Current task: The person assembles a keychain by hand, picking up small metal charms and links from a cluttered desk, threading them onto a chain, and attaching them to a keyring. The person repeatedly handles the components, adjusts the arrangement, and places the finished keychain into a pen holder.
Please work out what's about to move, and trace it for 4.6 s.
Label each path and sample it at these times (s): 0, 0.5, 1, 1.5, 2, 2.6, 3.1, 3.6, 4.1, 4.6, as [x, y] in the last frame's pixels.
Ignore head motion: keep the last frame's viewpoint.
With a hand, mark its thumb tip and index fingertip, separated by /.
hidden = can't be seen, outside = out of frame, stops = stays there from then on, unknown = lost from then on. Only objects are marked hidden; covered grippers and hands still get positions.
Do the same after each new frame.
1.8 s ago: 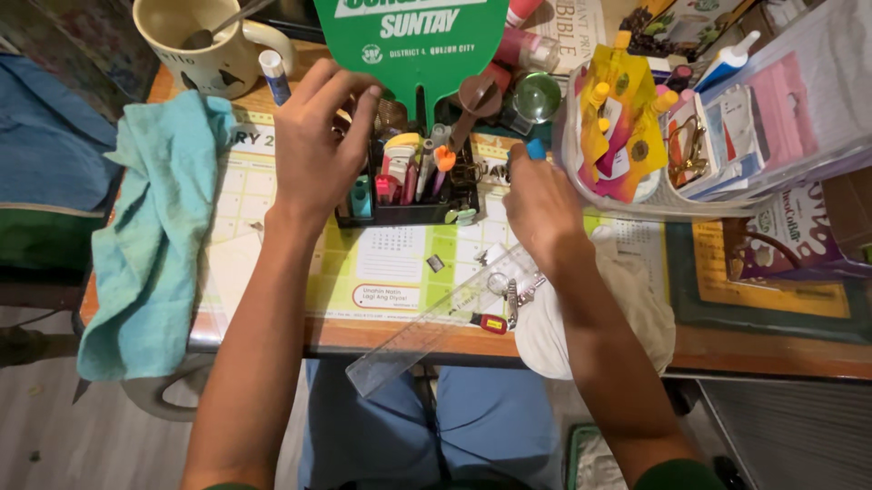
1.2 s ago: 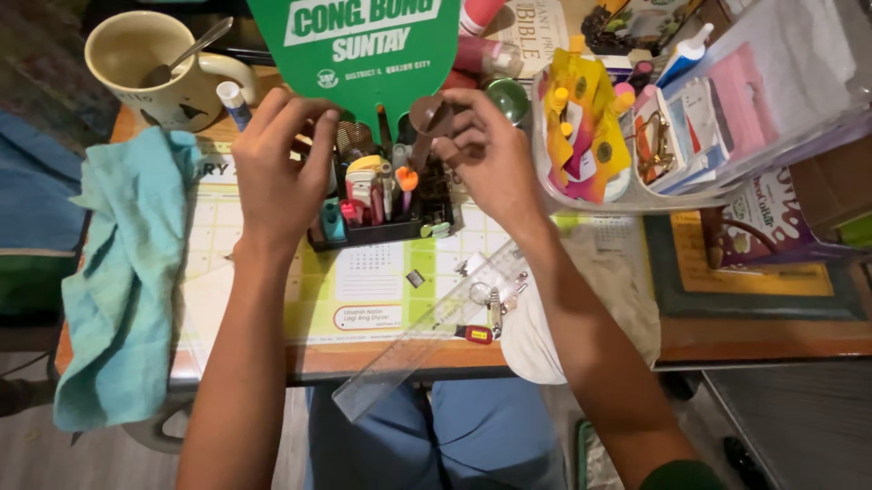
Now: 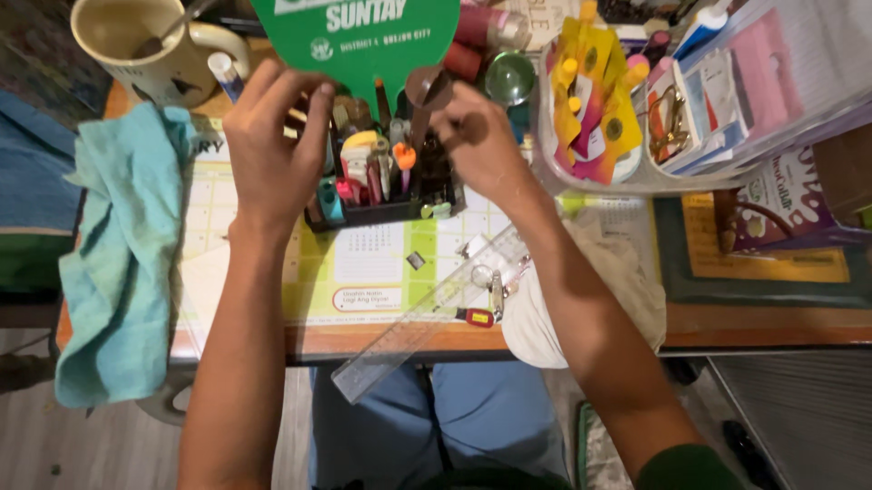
small silver metal clasp: [463, 250] [463, 250] [455, 198] [447, 137] [444, 128] [447, 112] [450, 117] [478, 98] [457, 153] [441, 163]
left hand: [327, 85]/[330, 85] [331, 96]/[324, 99] [335, 94]/[329, 97] [332, 95]/[328, 96] [332, 94]/[326, 98] [332, 94]/[326, 96] [331, 97]/[328, 97] [327, 127]/[318, 109] [438, 165]/[429, 146] [432, 162]/[418, 146]
right hand: [432, 114]/[424, 112] [474, 204]/[485, 204] [469, 255]/[475, 246] [457, 143]/[452, 134] [448, 128]/[454, 122] [455, 119]/[451, 96] [466, 116]/[454, 101] [488, 108]/[477, 83] [470, 153]/[472, 137] [455, 162]/[452, 146]

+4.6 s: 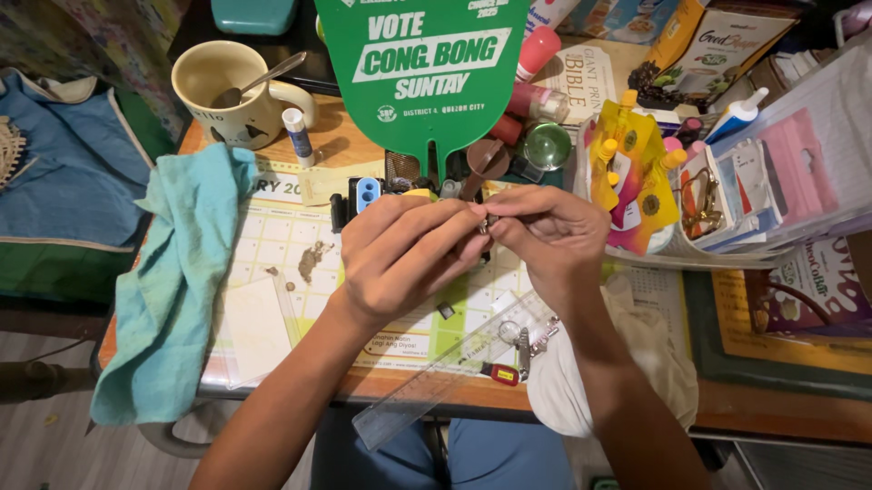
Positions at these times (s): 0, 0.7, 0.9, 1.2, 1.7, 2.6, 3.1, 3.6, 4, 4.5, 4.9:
left hand: [482, 224]/[472, 210] [472, 226]/[462, 206] [474, 229]/[462, 206] [475, 232]/[461, 206] [480, 232]/[463, 212] [472, 234]/[454, 203] [478, 241]/[463, 205] [480, 239]/[465, 208] [477, 237]/[462, 207] [469, 230]/[461, 193] [473, 234]/[465, 197]
right hand: [498, 222]/[497, 209] [493, 226]/[490, 214] [492, 224]/[490, 208] [494, 225]/[495, 210] [497, 228]/[498, 214] [507, 219]/[506, 207] [504, 222]/[505, 210] [501, 223]/[502, 208] [504, 219]/[506, 204] [496, 229]/[517, 208] [492, 230]/[507, 214]

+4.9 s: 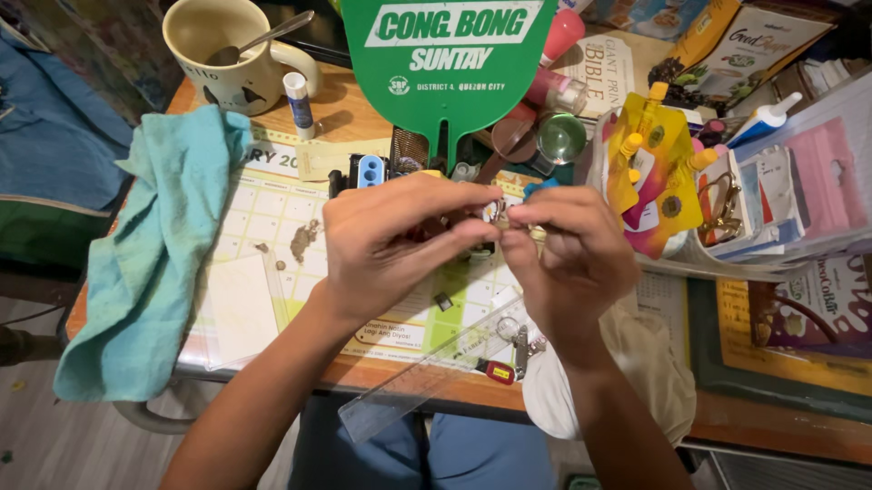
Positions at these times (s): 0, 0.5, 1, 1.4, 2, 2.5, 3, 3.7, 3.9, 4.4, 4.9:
small silver metal clasp: [495, 212] [497, 219] [498, 221] [500, 224] [503, 228] [502, 227] [498, 208] stops
left hand: [491, 230]/[486, 188] [486, 229]/[490, 196] [489, 230]/[492, 194] [493, 238]/[492, 196] [498, 243]/[498, 206] [495, 246]/[498, 204] [495, 227]/[486, 187] [492, 225]/[475, 188] stops
right hand: [506, 226]/[525, 210] [508, 223]/[531, 215] [510, 226]/[530, 215] [512, 226]/[531, 220] [518, 225]/[530, 221] [517, 224]/[534, 216] [537, 203]/[538, 183] [521, 201]/[527, 187] stops

